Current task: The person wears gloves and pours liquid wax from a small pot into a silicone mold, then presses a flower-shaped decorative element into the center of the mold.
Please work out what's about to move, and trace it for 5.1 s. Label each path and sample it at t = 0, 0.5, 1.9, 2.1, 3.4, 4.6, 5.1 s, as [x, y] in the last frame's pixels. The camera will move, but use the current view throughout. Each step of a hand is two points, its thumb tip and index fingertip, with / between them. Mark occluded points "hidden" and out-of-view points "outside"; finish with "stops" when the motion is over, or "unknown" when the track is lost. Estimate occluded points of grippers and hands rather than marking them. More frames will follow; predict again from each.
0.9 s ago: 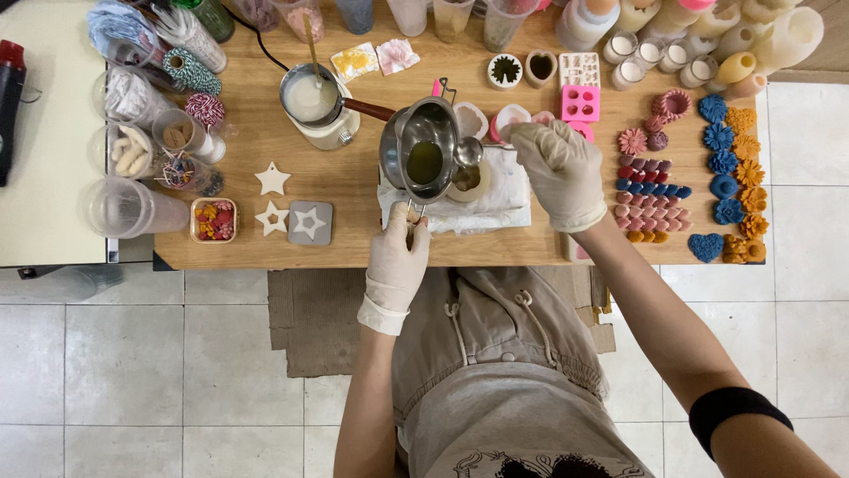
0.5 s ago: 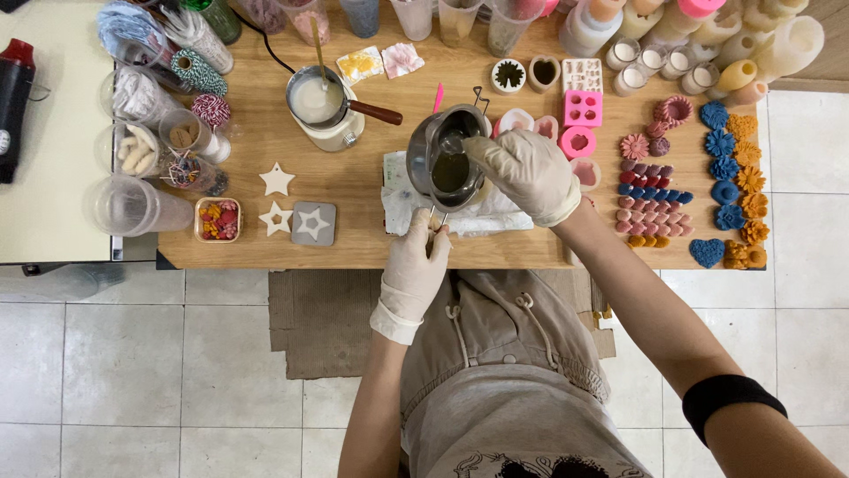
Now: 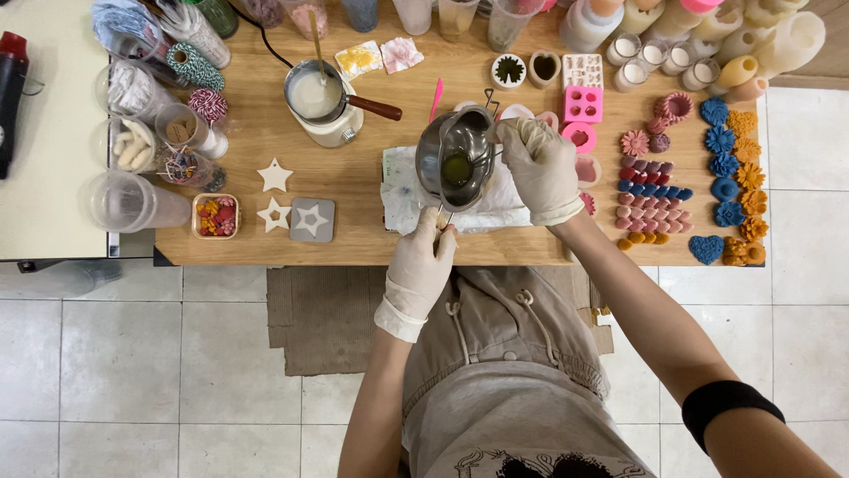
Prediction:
stainless steel melting pot: [455, 158] [445, 155] [425, 142] [435, 146] [450, 147] [417, 141] [416, 142]
small metal spoon: [471, 163] [480, 162] [488, 152] [464, 136] [465, 156] [491, 157] [485, 163]
left hand: [452, 229]/[443, 224] [442, 224]/[434, 217] [429, 215]/[418, 202] [437, 217]/[427, 207] [450, 217]/[441, 216] [424, 212]/[412, 203] [422, 215]/[409, 200]
right hand: [502, 132]/[495, 135] [519, 126]/[514, 133] [525, 142]/[520, 138] [503, 134]/[493, 125] [490, 125]/[487, 133] [512, 153]/[509, 150] [504, 195]/[489, 181]

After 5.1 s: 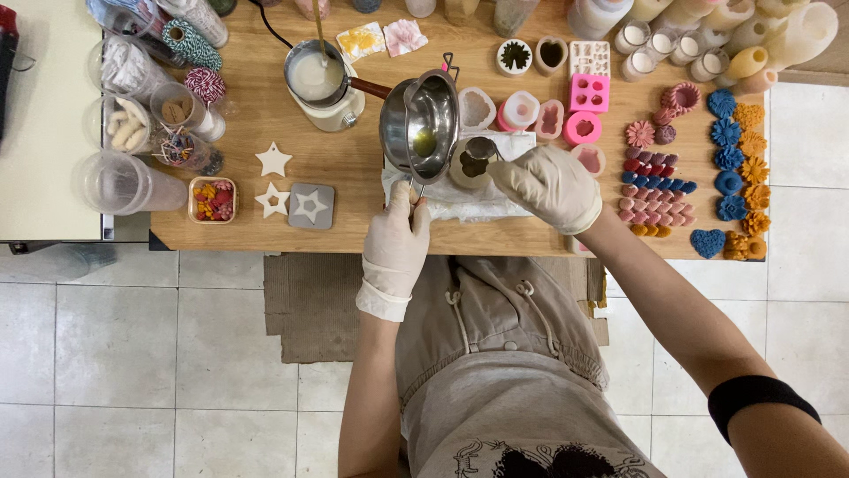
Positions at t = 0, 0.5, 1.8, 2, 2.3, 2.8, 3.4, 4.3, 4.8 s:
stainless steel melting pot: [419, 127] [426, 132] [433, 141] [421, 137] [412, 138] [417, 140] [447, 151] [360, 187] [377, 198]
small metal spoon: [491, 151] [481, 129] [480, 149] [490, 145] [485, 149] [487, 159] [463, 153] [475, 156] [478, 150]
left hand: [423, 203]/[411, 188] [429, 206]/[417, 197] [435, 212]/[423, 198] [422, 210]/[411, 197] [416, 212]/[403, 200] [421, 212]/[409, 200] [444, 219]/[437, 209] [383, 253]/[375, 270] [399, 266]/[387, 278]
right hand: [508, 185]/[495, 170] [521, 128]/[517, 122] [519, 115]/[511, 125] [523, 125]/[515, 128] [499, 164]/[496, 153] [506, 182]/[496, 167] [486, 148]/[486, 140] [491, 195]/[483, 184] [525, 162]/[520, 156]

